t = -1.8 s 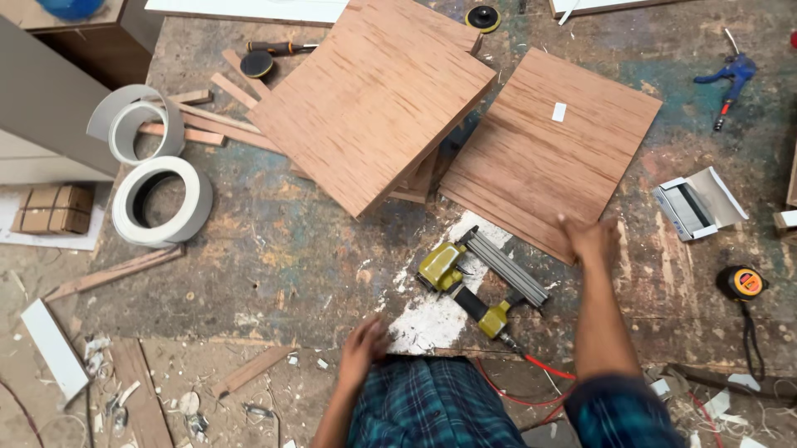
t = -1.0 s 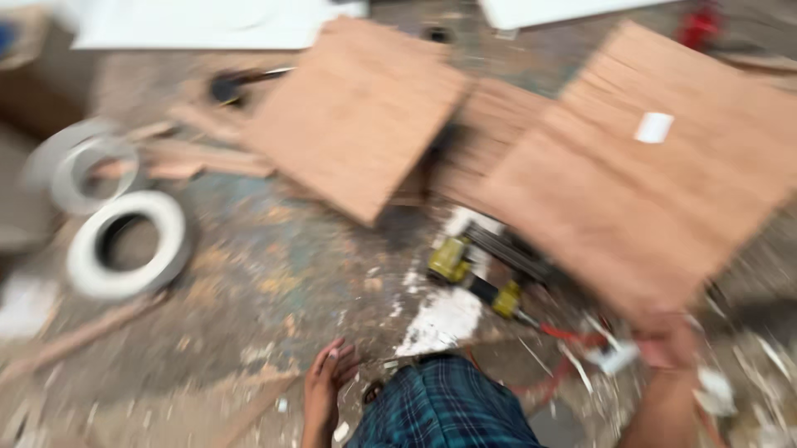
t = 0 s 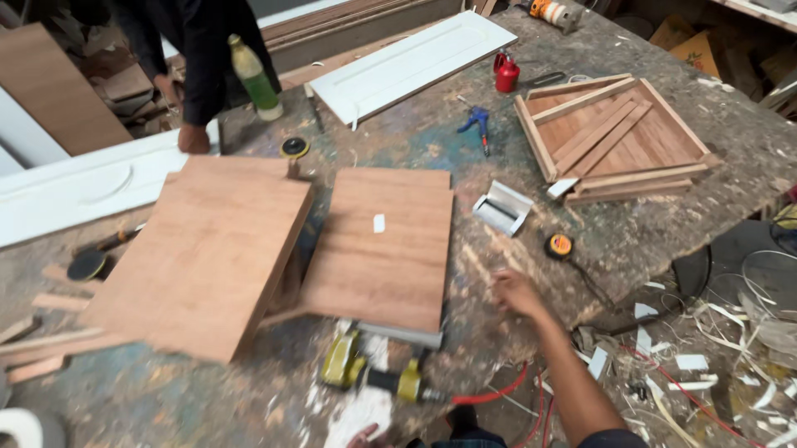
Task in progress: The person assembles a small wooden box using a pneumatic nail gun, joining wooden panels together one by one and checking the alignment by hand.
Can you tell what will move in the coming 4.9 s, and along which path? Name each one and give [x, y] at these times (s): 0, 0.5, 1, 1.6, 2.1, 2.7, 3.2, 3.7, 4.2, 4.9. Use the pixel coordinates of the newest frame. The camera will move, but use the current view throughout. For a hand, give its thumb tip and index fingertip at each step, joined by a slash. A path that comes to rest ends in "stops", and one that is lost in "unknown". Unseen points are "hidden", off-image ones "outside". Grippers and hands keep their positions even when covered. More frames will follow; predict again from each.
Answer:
shallow plywood box: [613, 134] [620, 144] [603, 148] [573, 209] [550, 237] [529, 228] [477, 235] outside outside outside
pale-edged plywood strip: [583, 100] [583, 100] [569, 120] [508, 174] [488, 205] [464, 209] [385, 274] outside outside outside
bunch of wooden strips: [600, 137] [600, 137] [583, 158] [546, 209] [541, 232] [562, 234] [610, 222] [430, 255] [333, 416] [296, 420]
left hand: [389, 413]/[392, 412] [433, 362]/[441, 361] [469, 316]/[476, 315] [487, 201]/[479, 189] [489, 216]/[480, 203] [475, 212]/[462, 208] [405, 289]/[397, 283] outside outside outside
right hand: [491, 281]/[489, 274] [535, 187]/[551, 184] [533, 194]/[545, 192] [559, 297]/[567, 296] [540, 258]/[573, 241] [547, 266]/[589, 244] [535, 291]/[560, 262] [442, 351]/[437, 313] outside/[357, 420] outside/[312, 433]

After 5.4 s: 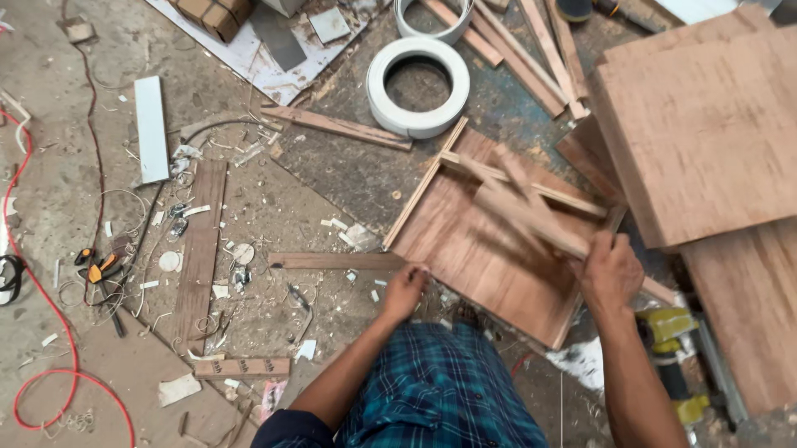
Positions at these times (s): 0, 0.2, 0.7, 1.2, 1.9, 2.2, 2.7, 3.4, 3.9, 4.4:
shallow plywood box: [504, 236] [504, 236] [509, 197] [500, 189] [499, 200] [496, 210] [502, 208] [497, 215] [479, 227] [470, 228]
yellow pneumatic nail gun: [685, 361] [685, 361] [685, 361] [685, 361] [685, 361] [685, 361] [685, 361] [685, 361] [651, 333] hidden
bunch of wooden strips: [554, 230] [551, 215] [536, 193] stops
left hand: [426, 270]/[430, 271] [412, 255]/[416, 255] [424, 230]/[417, 236] [451, 238]/[460, 212] [460, 246]/[462, 229] [489, 226]/[491, 192] [478, 260]/[488, 248] [477, 261]/[491, 249] [516, 315]/[526, 307] [527, 306]/[534, 293]
right hand: [562, 255]/[599, 240] [559, 244]/[585, 237] [473, 259]/[484, 253] [543, 296]/[552, 283] [535, 299]/[538, 284] [539, 296]/[540, 285] [535, 302]/[541, 287] [528, 312]/[537, 295] [622, 353]/[662, 352] unknown

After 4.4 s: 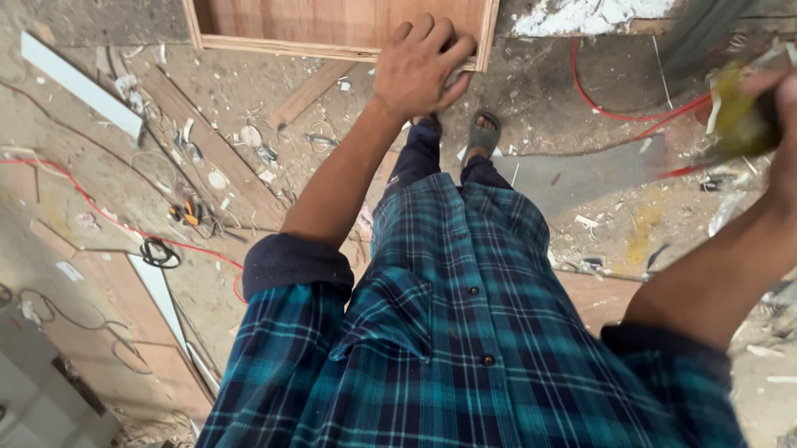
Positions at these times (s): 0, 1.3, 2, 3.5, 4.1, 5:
shallow plywood box: [342, 19] [352, 35] [348, 32] [388, 179] outside outside
yellow pneumatic nail gun: hidden [608, 97] [615, 94] [773, 231] [687, 231] [609, 225]
left hand: [469, 77]/[464, 52] [478, 69]/[468, 45] [473, 74]/[464, 38] [391, 209]/[420, 131] unknown

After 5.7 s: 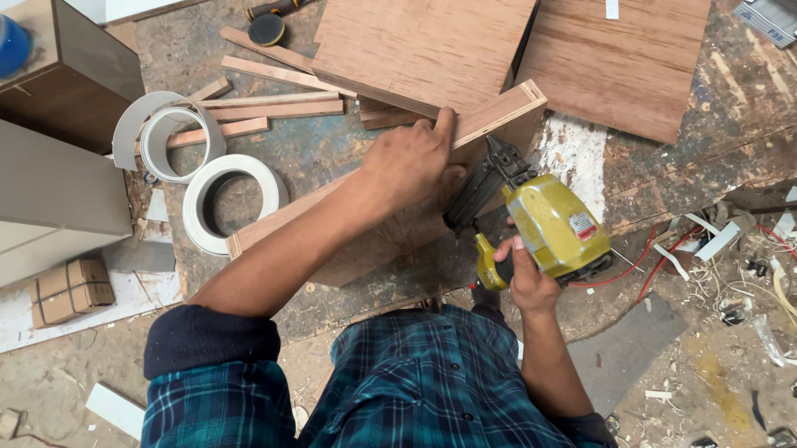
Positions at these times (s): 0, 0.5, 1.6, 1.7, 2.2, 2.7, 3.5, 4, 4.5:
shallow plywood box: [396, 193] [400, 193] [432, 170] [434, 170] [440, 170] [470, 169] [495, 235] [498, 217] [755, 101]
yellow pneumatic nail gun: [533, 224] [528, 229] [523, 233] [522, 235] [515, 241] [581, 279] outside outside outside
left hand: [462, 171]/[437, 127] [465, 170]/[442, 126] [439, 184]/[431, 128] [436, 186]/[431, 125] [443, 180]/[437, 130] [462, 188]/[462, 116] [484, 297]/[505, 259] [518, 311]/[537, 274] [734, 393]/[782, 390]
right hand: [520, 241]/[523, 223] [512, 244]/[518, 224] [507, 251]/[507, 232] [506, 251]/[506, 233] [494, 257]/[488, 261] [578, 290]/[576, 291] outside outside outside

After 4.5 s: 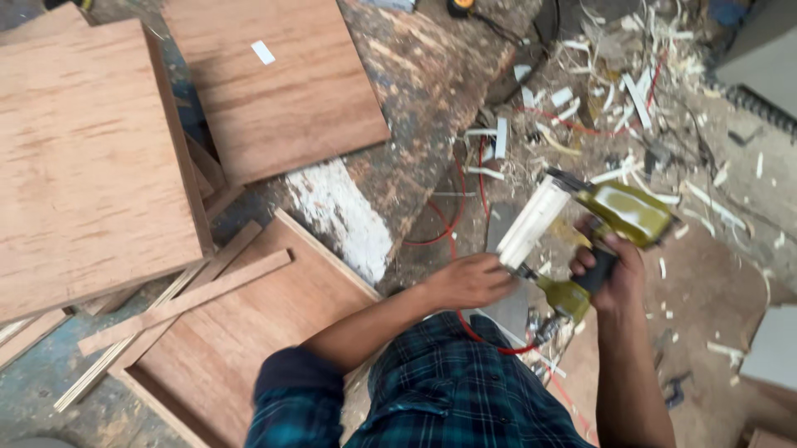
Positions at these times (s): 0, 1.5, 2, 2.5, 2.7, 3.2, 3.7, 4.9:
yellow pneumatic nail gun: [592, 239] hidden [534, 233] [510, 226] [447, 180] [471, 270] [392, 372] [275, 337]
silver strip of nails: hidden hidden outside [463, 83] [484, 129] [520, 326] [419, 399] hidden
bunch of silver nail strips: hidden outside outside [356, 18] stops
left hand: [489, 311]/[504, 288] [496, 200]/[490, 216] [505, 208]/[508, 222] [516, 234]/[522, 243] [472, 219]/[467, 218] [505, 334]/[479, 293] [427, 435]/[401, 379] outside
right hand: [613, 238]/[594, 218] outside outside [468, 77]/[465, 77] [491, 122]/[480, 126] [533, 308]/[518, 308] [439, 392]/[418, 401] [303, 339]/[295, 316]

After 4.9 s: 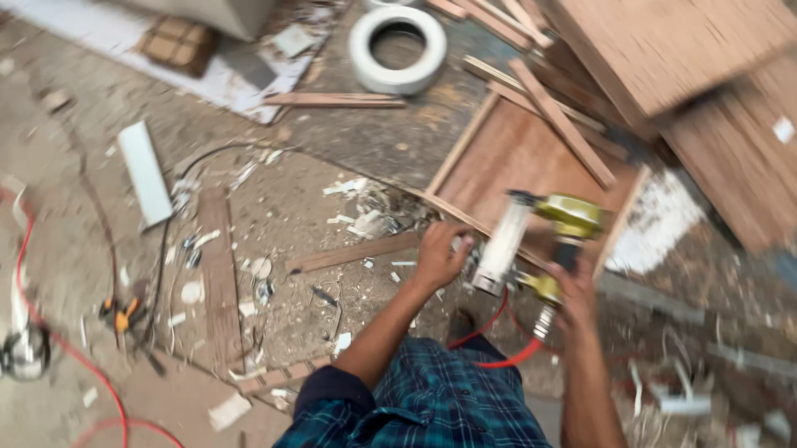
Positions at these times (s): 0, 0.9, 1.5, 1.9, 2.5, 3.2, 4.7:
shallow plywood box: [536, 180] [562, 164] [562, 158] [558, 153] [555, 159] [583, 169] [624, 181]
yellow pneumatic nail gun: [548, 243] [746, 388] [694, 254] [683, 250] [659, 249] [628, 259] [623, 273]
left hand: [458, 235]/[464, 225] [601, 181]/[604, 141] [693, 169]/[680, 126] [689, 163]/[677, 122] [663, 166]/[669, 126] [645, 168]/[637, 132] [635, 178]/[637, 144]
right hand: [552, 267]/[564, 259] [708, 403]/[732, 396] [684, 262]/[683, 250] [672, 259]/[669, 244] [636, 256]/[638, 244] [605, 265]/[592, 265] [598, 277]/[609, 262]

